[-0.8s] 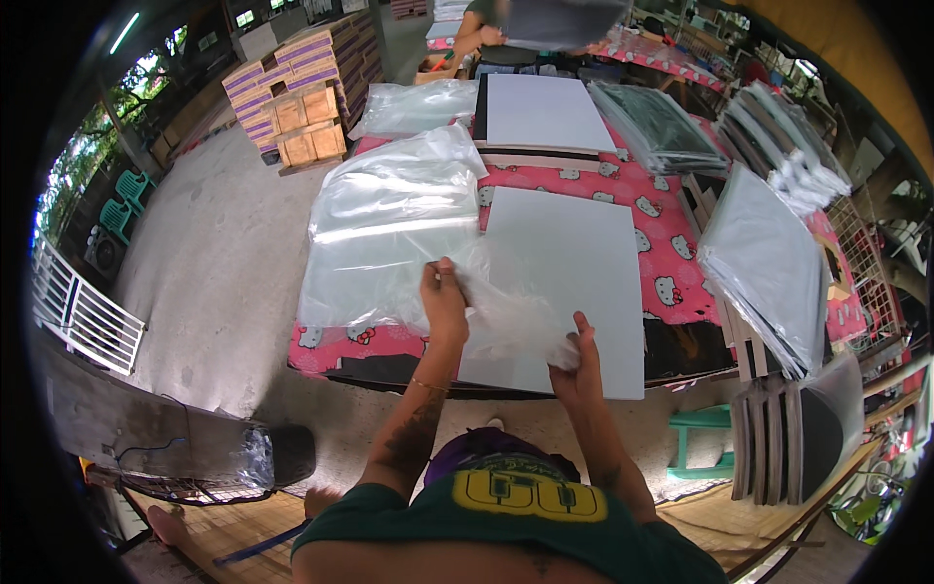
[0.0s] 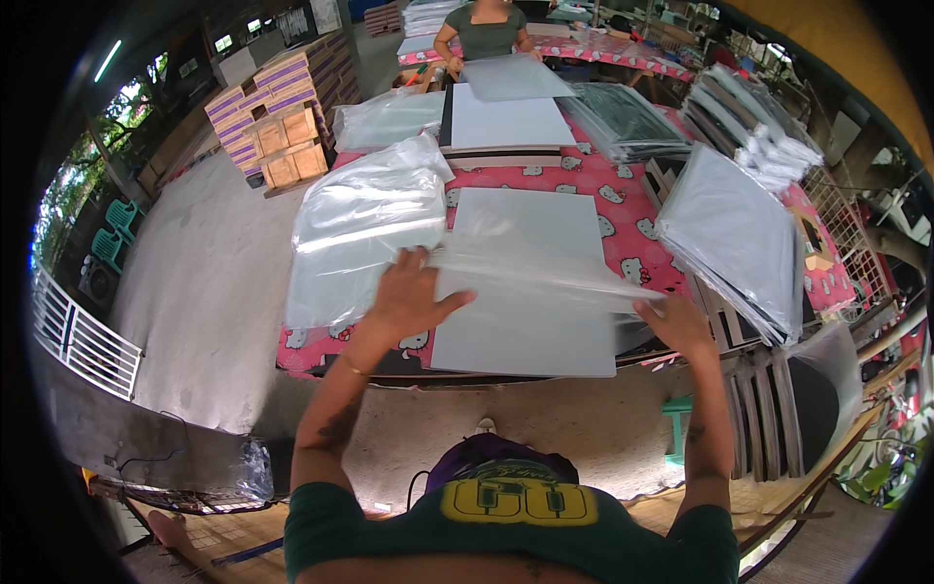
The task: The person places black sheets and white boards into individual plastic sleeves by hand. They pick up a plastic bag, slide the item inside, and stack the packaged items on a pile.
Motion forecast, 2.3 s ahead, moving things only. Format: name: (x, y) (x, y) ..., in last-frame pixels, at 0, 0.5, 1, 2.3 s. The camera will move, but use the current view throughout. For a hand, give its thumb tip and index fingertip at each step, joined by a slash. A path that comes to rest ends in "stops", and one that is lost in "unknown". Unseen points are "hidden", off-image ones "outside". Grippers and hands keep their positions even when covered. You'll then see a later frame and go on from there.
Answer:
clear plastic sleeve: (537, 283) (520, 353) (504, 373) (524, 383)
left hand: (448, 282)/(432, 270) (392, 270)/(410, 287) (392, 302)/(411, 292) (430, 373)/(426, 360)
right hand: (641, 311)/(652, 318) (631, 403)/(612, 383) (619, 419)/(599, 407) (616, 388)/(624, 362)

